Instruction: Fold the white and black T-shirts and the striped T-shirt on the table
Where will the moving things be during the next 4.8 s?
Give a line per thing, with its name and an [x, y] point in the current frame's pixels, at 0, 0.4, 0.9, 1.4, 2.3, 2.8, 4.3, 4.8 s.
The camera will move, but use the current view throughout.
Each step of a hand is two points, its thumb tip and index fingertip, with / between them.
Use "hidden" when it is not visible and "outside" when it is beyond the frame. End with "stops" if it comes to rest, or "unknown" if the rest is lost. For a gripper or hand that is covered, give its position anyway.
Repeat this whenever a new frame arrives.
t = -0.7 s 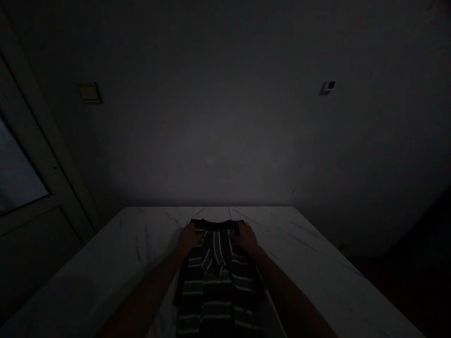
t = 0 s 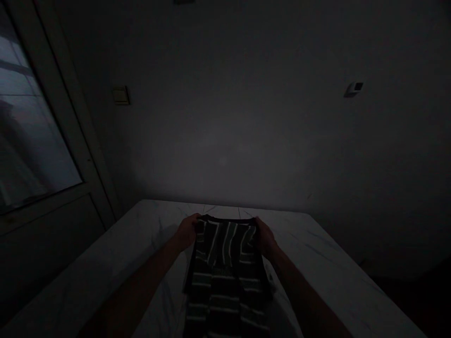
striped T-shirt: [225, 280] [191, 315] outside [116, 255] [124, 262] [124, 264] [108, 261] [110, 263]
left hand: [204, 221]/[202, 222] [147, 239]/[150, 231] unknown
right hand: [252, 219]/[251, 225] [241, 235]/[239, 227] [129, 318]/[132, 301] [167, 207]/[169, 200] [132, 265]/[130, 262] unknown

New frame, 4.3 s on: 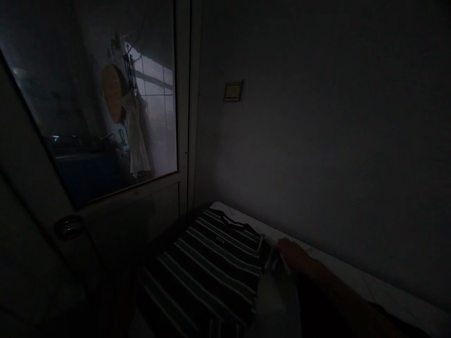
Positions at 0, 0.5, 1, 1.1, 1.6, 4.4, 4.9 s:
striped T-shirt: [204, 277] [203, 277] [201, 286] stops
black T-shirt: [331, 315] [331, 315] [331, 315] [331, 315] outside outside outside
right hand: [281, 255]/[275, 255] [262, 244]/[258, 238] [341, 284]/[333, 271] [380, 311]/[368, 296] outside outside unknown

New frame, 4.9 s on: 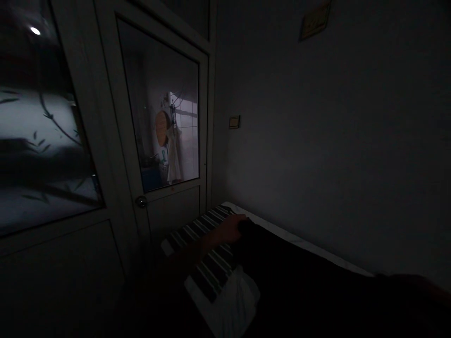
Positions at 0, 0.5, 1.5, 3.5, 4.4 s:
black T-shirt: [307, 291] [213, 261] [213, 224] [219, 233] [219, 233]
black T-shirt: hidden hidden [319, 274] [319, 274] outside
left hand: [244, 234]/[249, 231] [151, 188]/[150, 186] [213, 203]/[213, 198] unknown

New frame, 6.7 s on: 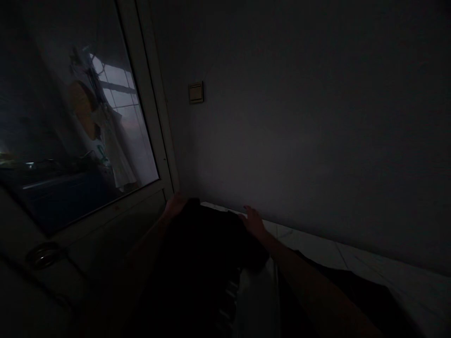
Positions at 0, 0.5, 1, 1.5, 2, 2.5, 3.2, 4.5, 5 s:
black T-shirt: [194, 272] [197, 285] [211, 277] stops
black T-shirt with white label: [345, 300] [345, 300] [345, 300] outside outside outside outside outside hidden
right hand: [239, 214]/[239, 208] [233, 266]/[230, 248] [386, 301]/[390, 292] [408, 310]/[386, 295] outside [365, 306]/[354, 285] outside outside/[445, 327] unknown

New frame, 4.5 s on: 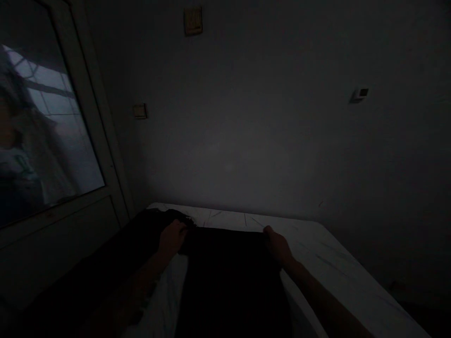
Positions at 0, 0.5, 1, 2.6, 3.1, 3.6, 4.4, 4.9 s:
black T-shirt with white label: [233, 286] outside [88, 263] [155, 229] stops
white T-shirt with lettering: hidden [223, 262] [223, 262] [230, 260] [232, 260] [240, 282] [233, 273] [242, 277]
right hand: [266, 239]/[261, 236] outside [148, 210]/[147, 222] [261, 238]/[264, 238] [268, 232]/[265, 232] [282, 287]/[276, 299] [248, 239]/[245, 239] [276, 242]/[277, 247]

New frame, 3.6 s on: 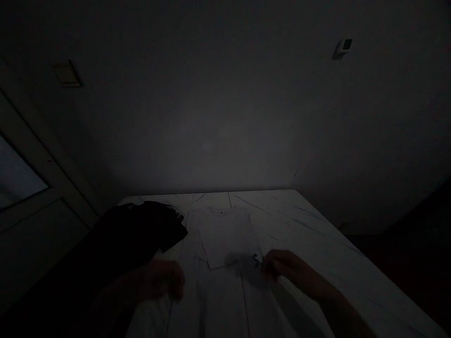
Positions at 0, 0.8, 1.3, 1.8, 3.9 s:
white T-shirt with lettering: [229, 268] [222, 254] [230, 257] [243, 262] [112, 255]
left hand: [185, 256]/[188, 253] [209, 219]/[211, 219] [207, 216]/[203, 217] unknown
right hand: [271, 265]/[265, 275] [234, 219]/[231, 220] [261, 218]/[261, 222] [291, 223]/[287, 218] [148, 203]/[152, 197]

